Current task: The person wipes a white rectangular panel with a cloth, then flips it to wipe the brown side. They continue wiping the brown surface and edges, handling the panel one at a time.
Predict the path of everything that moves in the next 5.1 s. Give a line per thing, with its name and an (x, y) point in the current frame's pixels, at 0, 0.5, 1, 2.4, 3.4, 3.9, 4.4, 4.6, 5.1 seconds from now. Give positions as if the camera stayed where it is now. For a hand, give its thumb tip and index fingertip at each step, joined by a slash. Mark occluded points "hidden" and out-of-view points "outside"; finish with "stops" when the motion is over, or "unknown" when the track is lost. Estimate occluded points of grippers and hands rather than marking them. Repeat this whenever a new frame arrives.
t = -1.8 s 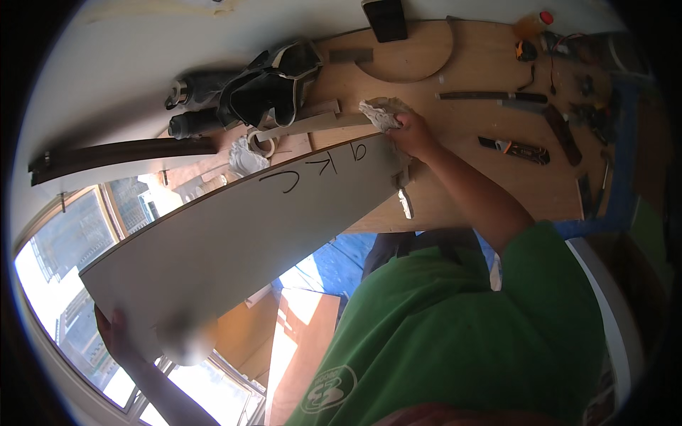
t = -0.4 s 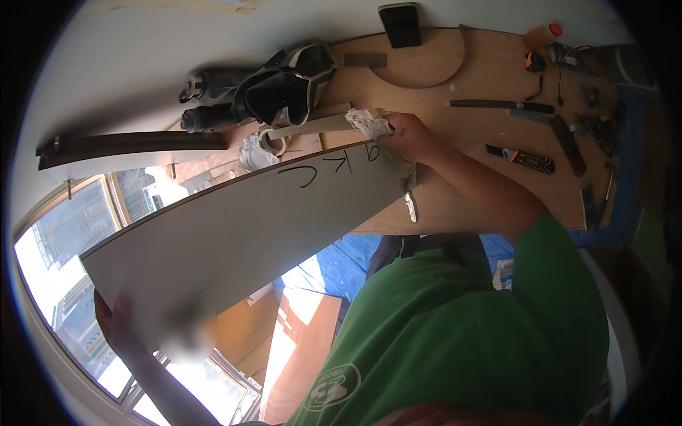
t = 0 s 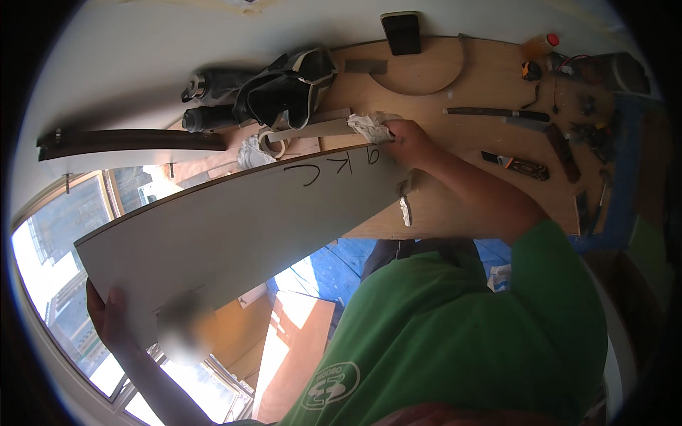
white and brown cabinet door panel with hinges: (241, 234) (240, 234) (241, 241) (249, 252) (255, 237) (252, 233) (245, 233) (247, 233) (239, 256)
crumpled off-white cloth: (372, 128) (375, 125) (351, 127) (357, 128) (440, 131) (422, 133) (444, 148) (453, 152) (466, 186)
left hand: (112, 289)/(105, 257) (108, 287)/(104, 257) (114, 293)/(111, 263) (110, 311)/(105, 270) (102, 293)/(99, 263) (101, 296)/(98, 264) (96, 287)/(90, 249) (94, 291)/(86, 244) (98, 316)/(76, 241)
right hand: (383, 148)/(376, 136) (383, 147)/(380, 136) (361, 153)/(355, 139) (367, 147)/(358, 132) (439, 138)/(436, 123) (429, 141)/(422, 131) (457, 152)/(444, 132) (465, 155)/(454, 136) (477, 190)/(473, 179)

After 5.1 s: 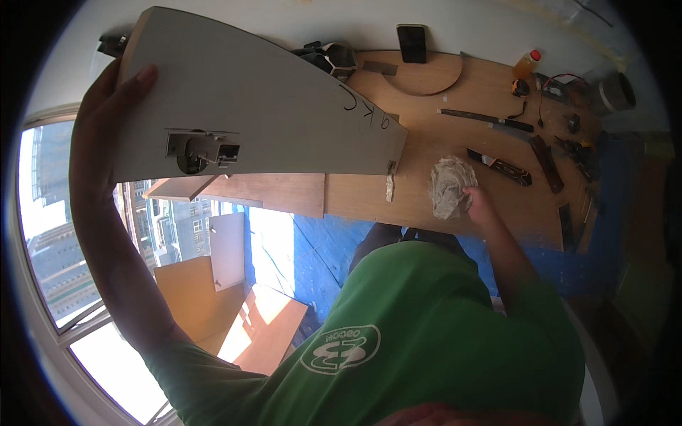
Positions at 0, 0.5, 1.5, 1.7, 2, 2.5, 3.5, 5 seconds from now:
white and brown cabinet door panel with hinges: (250, 112) (226, 136) (261, 108) (259, 111) (267, 107) (270, 106) (221, 147) (434, 111)
left hand: (150, 70)/(141, 64) (151, 67)/(154, 52) (158, 54)/(150, 38) (156, 62)/(153, 42) (156, 56)/(157, 44) (152, 62)/(151, 49) (156, 73)/(184, 52) (232, 135)/(226, 148)
right hand: (460, 189)/(458, 181) (465, 188)/(467, 192) (424, 343)/(425, 329) (444, 213)/(450, 214) (462, 247)/(466, 261) (453, 243)/(458, 247) (264, 138)/(248, 86) (449, 186)/(463, 145)

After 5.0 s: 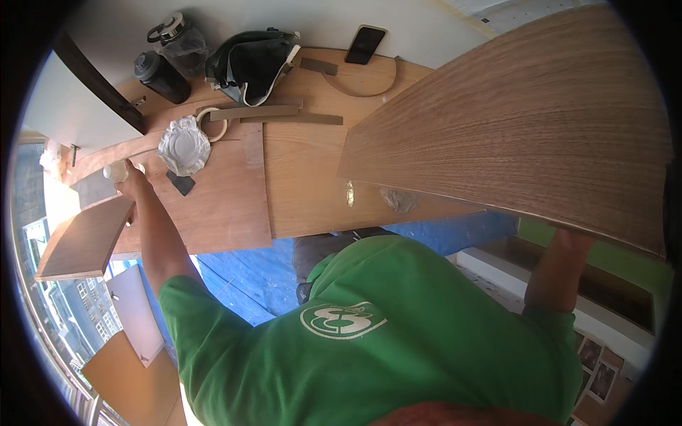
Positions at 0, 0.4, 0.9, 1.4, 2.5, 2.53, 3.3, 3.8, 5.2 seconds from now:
white and brown cabinet door panel with hinges: (522, 138) (530, 122) (494, 153) (564, 195) (571, 194) (574, 196) (539, 113) (491, 107) (517, 134)
small clear plastic bottle with white cap: (121, 170) (216, 206) (370, 224) (392, 199) (391, 201) (390, 201) (368, 221) (246, 174) (308, 66)
left hand: (130, 157)/(120, 177) (228, 205)/(209, 197) (372, 234)/(355, 206) (389, 212)/(374, 192) (387, 215)/(372, 201) (386, 214)/(372, 201) (374, 232)/(355, 208) (263, 170)/(237, 163) (321, 77)/(301, 61)
right hand: (540, 188)/(552, 166) (557, 173)/(546, 150) (542, 148)/(525, 129) (585, 176)/(561, 163) (582, 179)/(566, 169) (585, 180)/(569, 170) (566, 152)/(552, 134) (562, 162)/(564, 140) (556, 188)/(563, 163)

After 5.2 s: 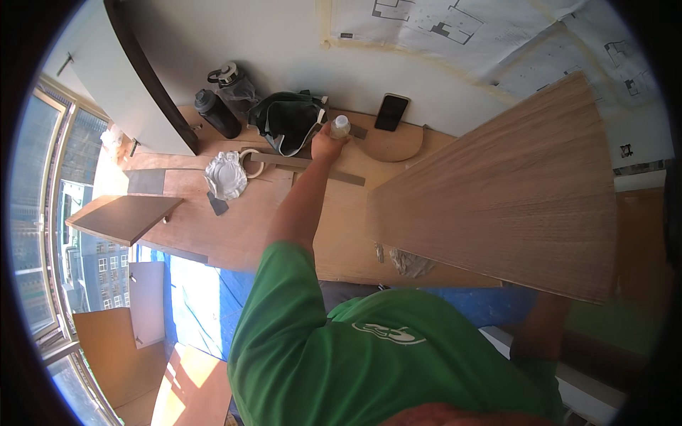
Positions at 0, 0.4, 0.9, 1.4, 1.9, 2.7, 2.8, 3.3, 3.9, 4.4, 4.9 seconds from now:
white and brown cabinet door panel with hinges: (506, 197) (519, 209) (465, 161) (367, 209) (368, 201) (345, 286) (351, 293) (399, 308) (390, 293) (379, 294) (377, 291)
crumpled off-white cloth: (411, 262) (411, 262) (411, 262) (411, 262) (402, 250) (434, 238) (439, 236) (445, 236) (425, 231) (413, 228) (405, 223)
small clear plastic bottle with white cap: (339, 128) (350, 129) stops
left hand: (350, 139)/(335, 123) (343, 140)/(322, 126) outside (431, 43)/outside (436, 82)/outside unknown
right hand: (547, 253)/(557, 224) (525, 261)/(525, 233) (472, 257)/(474, 219) (440, 234)/(439, 239) (415, 252)/(423, 250) (444, 237)/(439, 230) (450, 233)/(443, 225) (454, 231)/(444, 225) (428, 234)/(422, 225) (411, 235)/(407, 225) (406, 237)/(403, 229)

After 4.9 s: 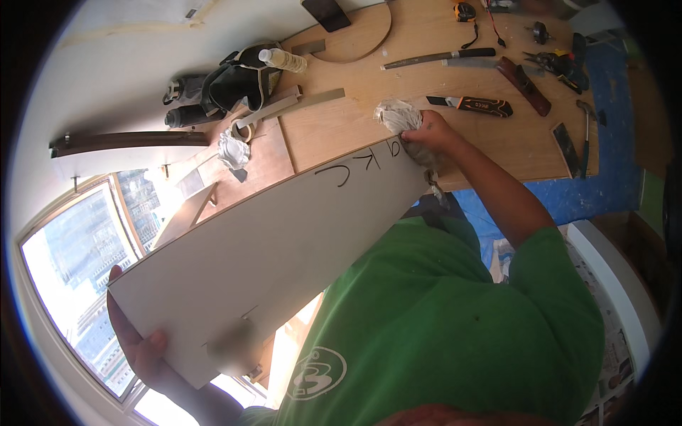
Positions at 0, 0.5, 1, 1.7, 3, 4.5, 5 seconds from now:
white and brown cabinet door panel with hinges: (269, 247) (269, 248) (265, 248) (261, 246) (254, 251) stops
crumpled off-white cloth: (401, 119) (384, 125) (390, 123) (372, 129) (340, 138) (338, 137) (301, 148)
left hand: (153, 334)/(121, 270) (150, 334)/(115, 273) (148, 332)/(113, 274) (146, 327)/(112, 270) (140, 315)/(120, 265) (155, 328)/(122, 264) (152, 325)/(118, 258)
right hand: (402, 137)/(401, 127) (401, 139)/(400, 128) (406, 137)/(405, 129) (391, 142)/(390, 131) (363, 153)/(361, 140) (358, 152)/(356, 144) (329, 156)/(323, 145)

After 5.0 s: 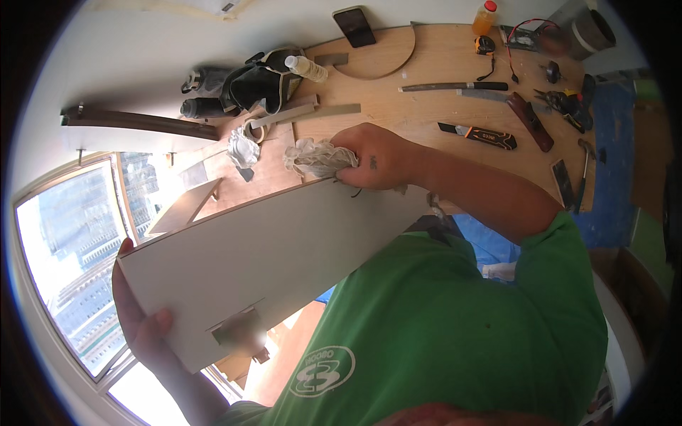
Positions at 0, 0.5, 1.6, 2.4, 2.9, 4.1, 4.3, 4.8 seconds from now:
white and brown cabinet door panel with hinges: (272, 252) (277, 246) (272, 249) (280, 237) (281, 238) (281, 229) (278, 234) (235, 298)
crumpled off-white cloth: (321, 159) (393, 120) (385, 147) (419, 146) (404, 145) (431, 135) (448, 115) (442, 126)
left hand: (163, 313)/(128, 241) (156, 312)/(117, 238) (160, 311)/(127, 234) (148, 307)/(108, 237) (144, 308)/(108, 233) (146, 297)/(116, 219) (149, 297)/(119, 218) (132, 347)/(63, 239)
right hand: (349, 171)/(344, 159) (397, 133)/(390, 120) (398, 163)/(388, 152) (432, 155)/(428, 148) (417, 161)/(412, 149) (438, 149)/(437, 136) (455, 131)/(454, 119) (451, 142)/(447, 133)

